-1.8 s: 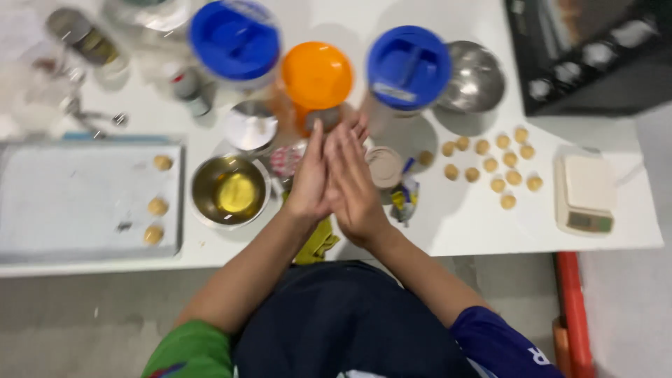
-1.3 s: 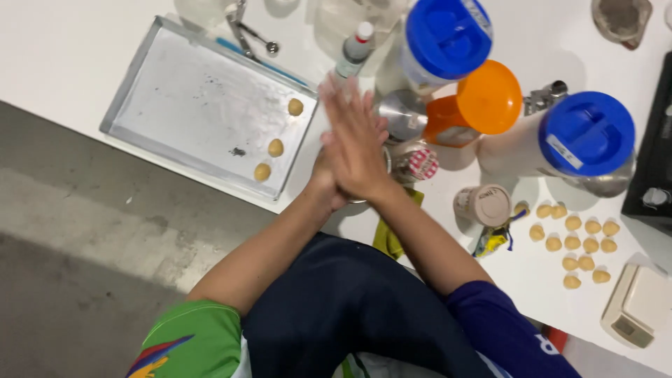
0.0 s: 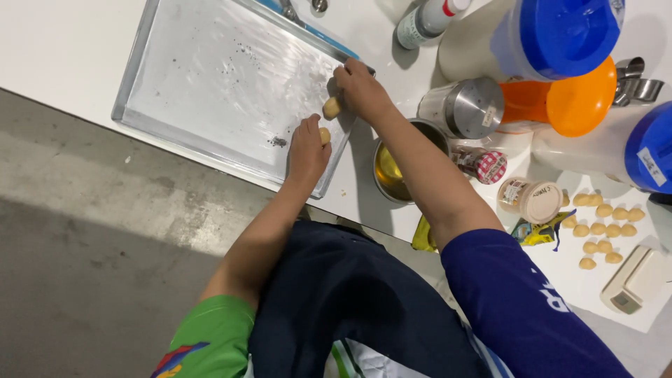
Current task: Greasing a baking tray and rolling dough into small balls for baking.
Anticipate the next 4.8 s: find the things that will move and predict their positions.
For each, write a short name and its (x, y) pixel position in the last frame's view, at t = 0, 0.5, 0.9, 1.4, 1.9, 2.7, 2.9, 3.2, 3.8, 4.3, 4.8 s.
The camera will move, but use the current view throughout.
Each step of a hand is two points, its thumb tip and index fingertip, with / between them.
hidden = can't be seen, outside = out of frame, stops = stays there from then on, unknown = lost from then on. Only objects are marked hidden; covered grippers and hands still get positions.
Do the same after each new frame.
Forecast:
dough ball: (581, 230) (581, 230) (581, 230) (583, 231) (585, 233) (629, 248) (600, 241) (550, 228) (405, 190) (339, 123) (300, 82)
left hand: (328, 146)/(318, 115) (321, 168)/(310, 145) (329, 143)/(319, 120) (336, 118)/(324, 100) (349, 105)/(340, 80) (656, 220)/(669, 224) (634, 214)/(648, 214) (567, 190)/(603, 170) (387, 135)/(419, 100) (357, 100)/(391, 73) (287, 44)/(306, 65)
right hand: (343, 88)/(339, 78) (353, 92)/(343, 63) (386, 87)/(384, 58) (656, 243)/(661, 240) (580, 238)/(596, 229) (648, 267)/(668, 252) (666, 272)/outside (556, 258)/(592, 222) (410, 178)/(437, 123) (356, 141)/(365, 83) (537, 155)/(540, 124)

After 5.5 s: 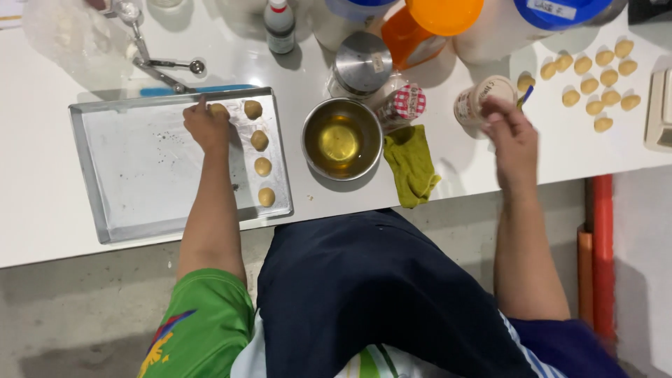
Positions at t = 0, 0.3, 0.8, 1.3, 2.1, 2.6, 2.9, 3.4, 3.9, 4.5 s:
dough ball: (570, 97) (570, 97) (570, 97) (581, 112) hidden hidden hidden (214, 164) (222, 144) (220, 144)
left hand: (220, 115)/(208, 102) (226, 121)/(210, 99) (365, 84)/(373, 55) (538, 119)/(547, 99) (551, 53)/(584, 31) (274, 133)/(296, 75) (185, 141)/(221, 94) (201, 151)/(204, 149) (232, 152)/(213, 138) (225, 144)/(190, 124)
right hand: (495, 116)/(490, 102) (616, 140)/(614, 129) (560, 117)/(588, 104) (582, 105)/(589, 95) (554, 139)/(583, 90) (290, 153)/(259, 100) (214, 167)/(158, 136) (288, 66)/(269, 83) (407, 90)/(390, 96) (574, 131)/(559, 127)

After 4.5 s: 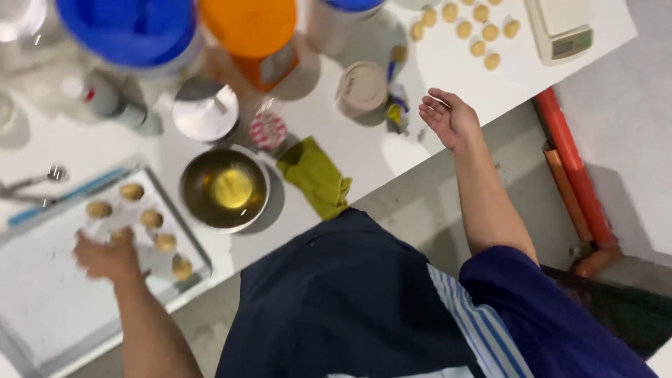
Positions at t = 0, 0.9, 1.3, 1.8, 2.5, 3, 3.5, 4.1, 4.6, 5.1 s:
dough ball: (398, 54) (419, 26) (401, 79) (275, 164) (130, 263) (118, 254) (133, 251) stops
dough ball: (491, 61) (491, 61) (491, 61) (491, 61) (491, 61) (491, 61) (491, 61) (485, 60) (481, 62) (439, 60)
left hand: (128, 232)/(81, 231) (348, 87)/(340, 73) (368, 53)/(382, 47) (238, 119)/(259, 88) (83, 262)/(112, 234) (129, 248)/(112, 247) (143, 250)/(123, 250) (107, 263)/(83, 256) (188, 166)/(177, 142) (392, 65)/(400, 60)
right hand: (443, 93)/(430, 93) (410, 33)/(413, 14) (400, 87)/(397, 54) (249, 140)/(213, 98) (39, 281)/outside (237, 107)/(222, 97) (387, 53)/(370, 47) (483, 60)/(492, 50) (485, 64)/(491, 52) (489, 53)/(477, 15)

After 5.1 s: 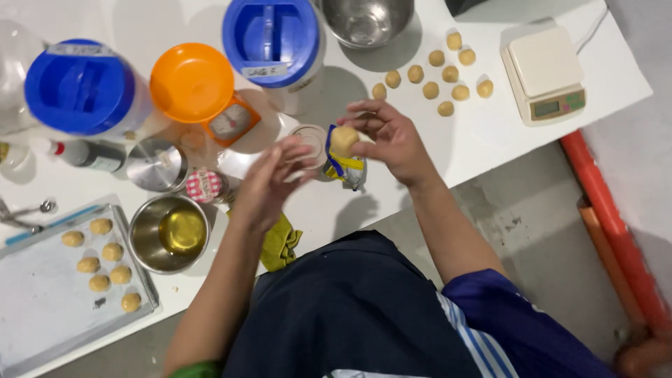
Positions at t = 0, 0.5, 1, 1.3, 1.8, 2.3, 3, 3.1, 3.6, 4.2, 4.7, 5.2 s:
dough ball: (344, 140) (238, 178) hidden hidden hidden (63, 311) (94, 311) (100, 306) hidden hidden (105, 308) (105, 308)
left hand: (273, 150)/(291, 143) (207, 161)/(239, 150) (35, 256)/(77, 213) outside/(8, 264) outside (16, 310)/(36, 312) (90, 314)/(63, 308) (94, 311)/(72, 306) (100, 284)/(67, 277) (89, 284)/(85, 285) (57, 286)/(41, 281) (149, 191)/(137, 178)
right hand: (359, 146)/(352, 109) (219, 202)/(228, 186) outside outside outside outside (74, 230)/(86, 216) (80, 228)/(92, 214) (100, 223)/(109, 210) (254, 167)/(256, 153) (381, 107)/(391, 88) (382, 93)/(383, 84)

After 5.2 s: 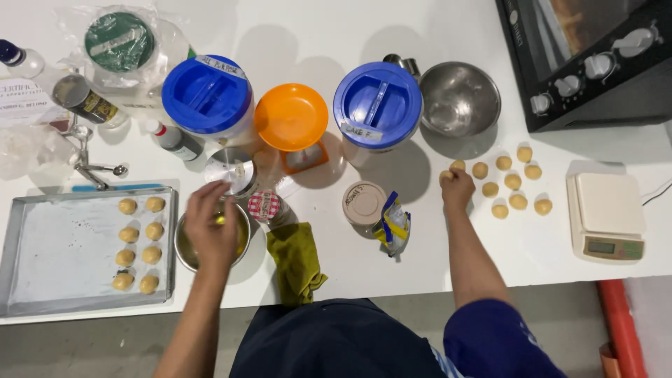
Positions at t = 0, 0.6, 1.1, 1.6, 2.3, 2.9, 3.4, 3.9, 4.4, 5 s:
dough ball: (447, 176) (317, 193) hidden hidden (86, 207) (102, 206) stops
dough ball: (500, 210) (500, 210) (500, 210) (500, 210) (500, 210) (500, 210) (500, 210) (513, 203) (369, 214) hidden
left hand: (232, 199)/(228, 185) (302, 174)/(327, 174) (159, 192)/(198, 175) (59, 211)/(94, 189) (95, 212)/(79, 202) (107, 204)/(84, 192) (228, 197)/(229, 180) (335, 221)/(341, 205) (361, 181)/(386, 184) (194, 189)/(248, 159)
right hand: (446, 175)/(450, 167) (328, 219)/(326, 187) (112, 235)/(89, 195) outside (126, 203)/(137, 192) (355, 229)/(355, 218) (489, 223)/(516, 220) (502, 205)/(512, 200) (367, 231)/(375, 195) (207, 206)/(204, 154)

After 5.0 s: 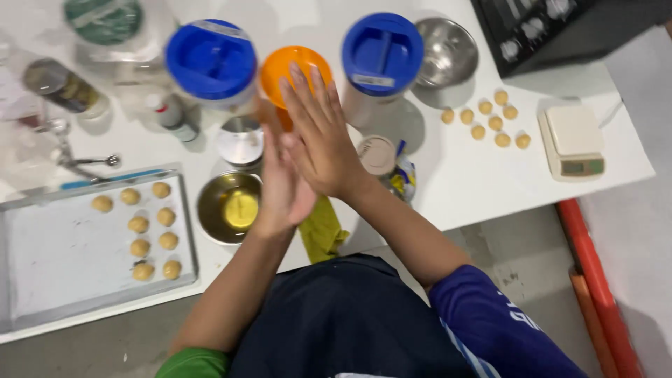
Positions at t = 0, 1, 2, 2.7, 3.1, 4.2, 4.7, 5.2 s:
dough ball: hidden (80, 214) (11, 234) (39, 231) (66, 231) (104, 231) (123, 215) (165, 181)
left hand: (270, 130)/(308, 102) (72, 196)/(107, 184) (38, 212)/(68, 196) (58, 206)/(89, 201) (86, 229)/(92, 226) (115, 232)/(97, 228) (132, 196)/(118, 178) (338, 154)/(334, 136)
right hand: (286, 144)/(283, 91) (125, 158)/(122, 133) (56, 228)/(44, 214) (83, 207)/(96, 162) (182, 173)/(182, 165) (390, 171)/(385, 166) (478, 133)/(490, 129) (476, 126)/(480, 120)

